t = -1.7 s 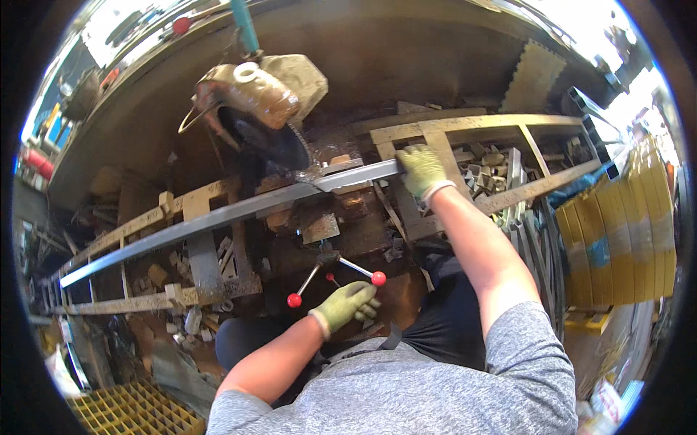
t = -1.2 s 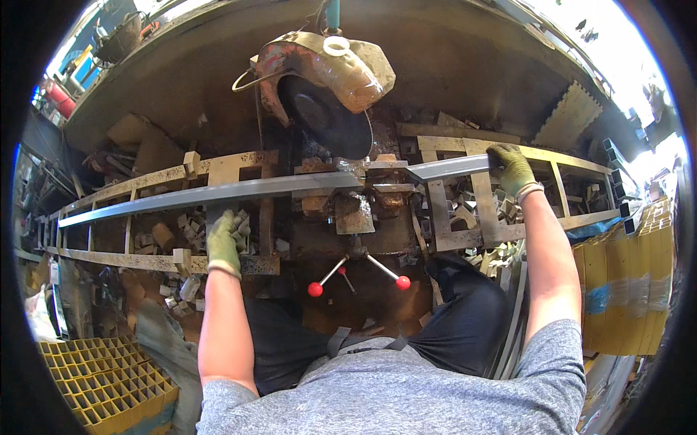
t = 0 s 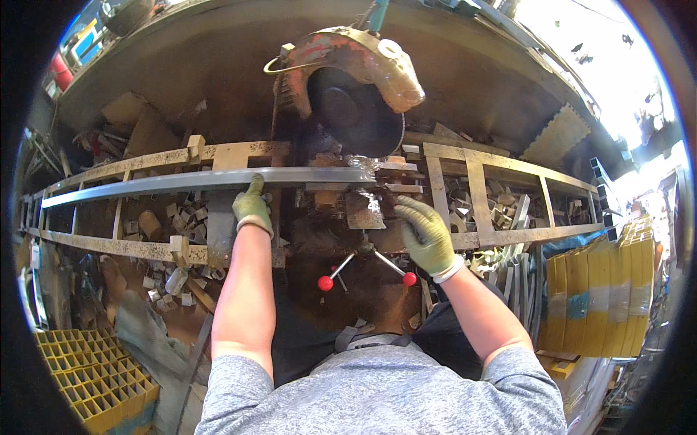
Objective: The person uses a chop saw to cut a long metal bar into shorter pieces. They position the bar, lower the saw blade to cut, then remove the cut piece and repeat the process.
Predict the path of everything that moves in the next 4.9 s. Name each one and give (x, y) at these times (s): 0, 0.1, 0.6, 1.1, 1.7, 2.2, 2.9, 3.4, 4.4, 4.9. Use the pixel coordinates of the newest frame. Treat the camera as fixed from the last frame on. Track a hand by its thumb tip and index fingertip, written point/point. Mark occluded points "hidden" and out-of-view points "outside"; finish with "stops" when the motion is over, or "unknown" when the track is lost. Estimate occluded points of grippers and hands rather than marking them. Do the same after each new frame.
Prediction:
long square metal tube with mitred end: (202, 179) (200, 180) (212, 187) (218, 206) (181, 309) (180, 421) outside (171, 421) (167, 409) (166, 380)
left hand: (259, 173)/(258, 187) (258, 173)/(257, 186) (228, 182)/(238, 185) (161, 197)/(177, 192) (137, 325)/(137, 274) (217, 404)/(184, 367) (171, 405)/(169, 396) (166, 406)/(169, 403) (158, 398)/(160, 391) (168, 372)/(173, 373)
right hand: (407, 223)/(400, 207) (383, 224)/(376, 208) (300, 201)/(292, 171) (320, 212)/(307, 184) (325, 243)/(319, 209) (327, 257)/(310, 228) (248, 300)/(219, 294) (206, 359)/(185, 353) (192, 370)/(168, 367) (251, 309)/(234, 294)

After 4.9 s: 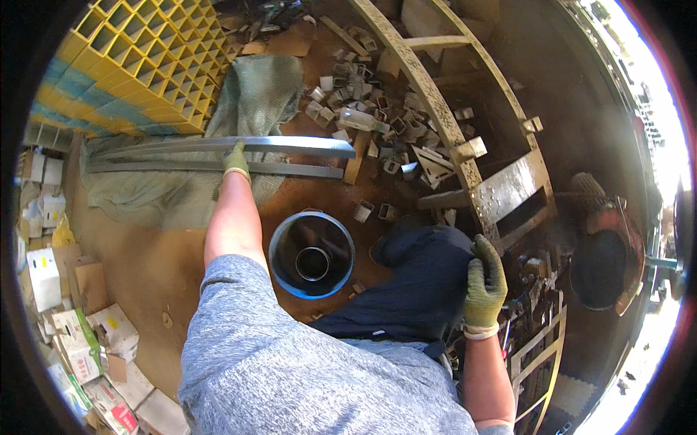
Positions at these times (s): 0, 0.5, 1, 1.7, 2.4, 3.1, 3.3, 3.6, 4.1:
full-length square metal tube: hidden hidden outside outside outside outside (572, 432) (580, 426) (573, 429)
left hand: (239, 142)/(238, 148) (342, 158)/(352, 148) (520, 274)/(527, 265) (542, 319)/(547, 307) (547, 343)/(551, 332) (546, 384)/(564, 375) (545, 371)/(556, 364) (544, 363)/(557, 356) (542, 362)/(559, 356)
right hand: (474, 261)/(480, 240) (492, 306)/(506, 293) (528, 418)/(533, 418) (557, 427)/(556, 419) (553, 427)/(556, 424) (544, 351)/(549, 341) (530, 361)/(534, 354) (542, 385)/(560, 389) (537, 383)/(557, 385)

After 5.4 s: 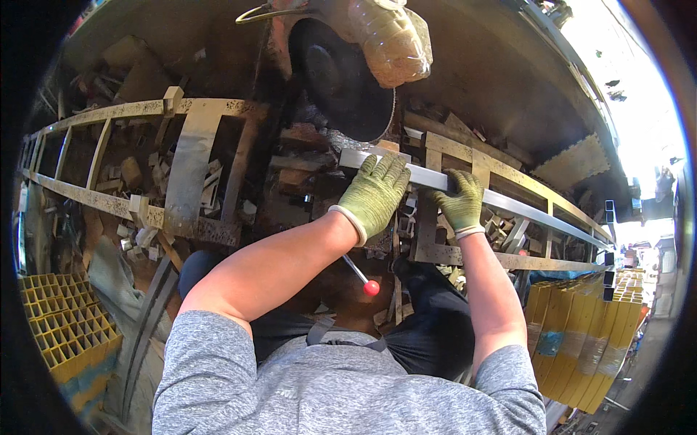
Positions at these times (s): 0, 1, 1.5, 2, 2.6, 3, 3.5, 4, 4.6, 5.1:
full-length square metal tube: (495, 200) (494, 200) (491, 198) (495, 199) (504, 203) (501, 201) (490, 196) (485, 193) stops
vise handle with red knobs: (351, 264) (351, 264) (351, 264) (351, 264) (351, 264) (351, 264) (339, 260) (312, 238) (316, 245) (308, 239)
left hand: (392, 196)/(404, 169) (392, 199)/(398, 169) (394, 199)/(396, 168) (393, 196)/(400, 168) (396, 197)/(402, 169) (364, 222)/(363, 191) (353, 284)/(340, 268) (331, 286)/(333, 275) (293, 246)/(300, 245) (294, 252)/(303, 255)
right hand: (433, 193)/(447, 171) (426, 193)/(441, 171) (422, 190)/(436, 170) (425, 191)/(438, 171) (428, 183)/(436, 167) (415, 183)/(423, 166) (413, 181)/(420, 166) (414, 182)/(421, 165) (375, 235)/(383, 217) (298, 266)/(305, 257)

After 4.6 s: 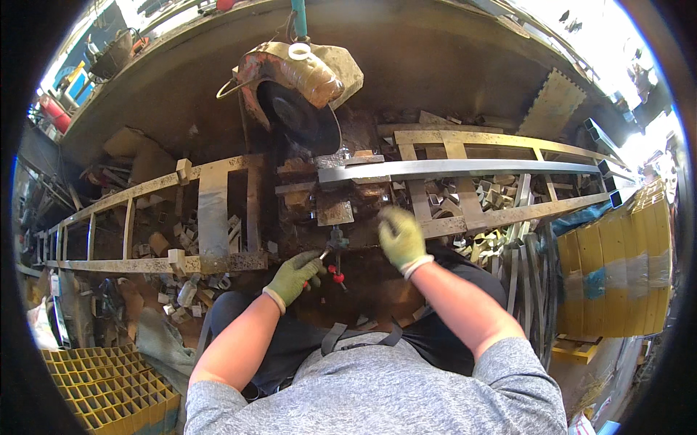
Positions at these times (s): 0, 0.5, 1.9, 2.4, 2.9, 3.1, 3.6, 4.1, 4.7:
chop saw head with blue lever: (292, 96) (292, 96) (308, 92) (308, 104) (303, 118) (307, 118) (303, 119) (300, 121) (311, 120)
left hand: (313, 258)/(320, 258) (315, 263)/(324, 264) (239, 188)/(247, 182) (292, 211)/(303, 202) (351, 267)/(361, 257) stops
right hand: (378, 229)/(381, 214) (327, 282)/(332, 274) outside outside outside unknown

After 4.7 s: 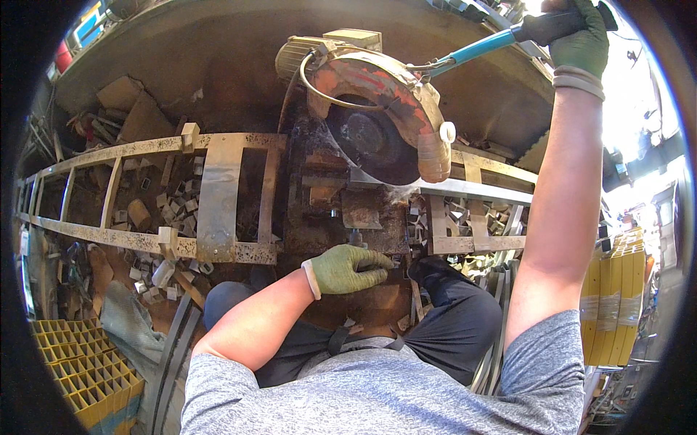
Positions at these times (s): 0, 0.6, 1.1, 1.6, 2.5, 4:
chop saw head with blue lever: (376, 116) (375, 117) (376, 117) (377, 119) (381, 127) (384, 132)
right hand: outside outside (542, 1)/outside (580, 25)/(573, 14) (606, 74)/(602, 66) (616, 121)/(608, 110)

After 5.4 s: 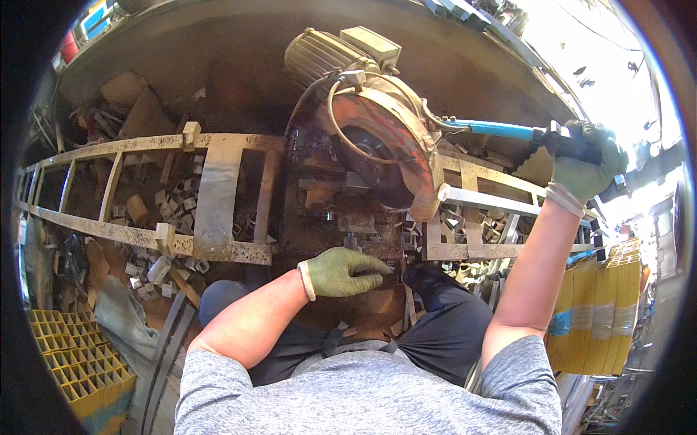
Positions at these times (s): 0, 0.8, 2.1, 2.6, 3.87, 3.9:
chop saw head with blue lever: (383, 136) (379, 129) (359, 89) stops
vise handle with red knobs: (352, 259) (352, 259) (352, 259) (352, 259) (333, 263) (331, 263)
small metal tube offcut: (355, 182) (355, 182) (355, 181) (353, 197) hidden hidden
left hand: (377, 283)/(384, 270) (382, 288)/(390, 273) (366, 267)/(369, 253) (357, 263)/(360, 248) (336, 265)/(326, 260) (334, 265)/(325, 259)
right hand: (610, 141)/(606, 134) (603, 59)/(590, 50) (362, 208)/(366, 189) (364, 200)/(359, 189) (312, 276)/(313, 264) (310, 275)/(310, 265)

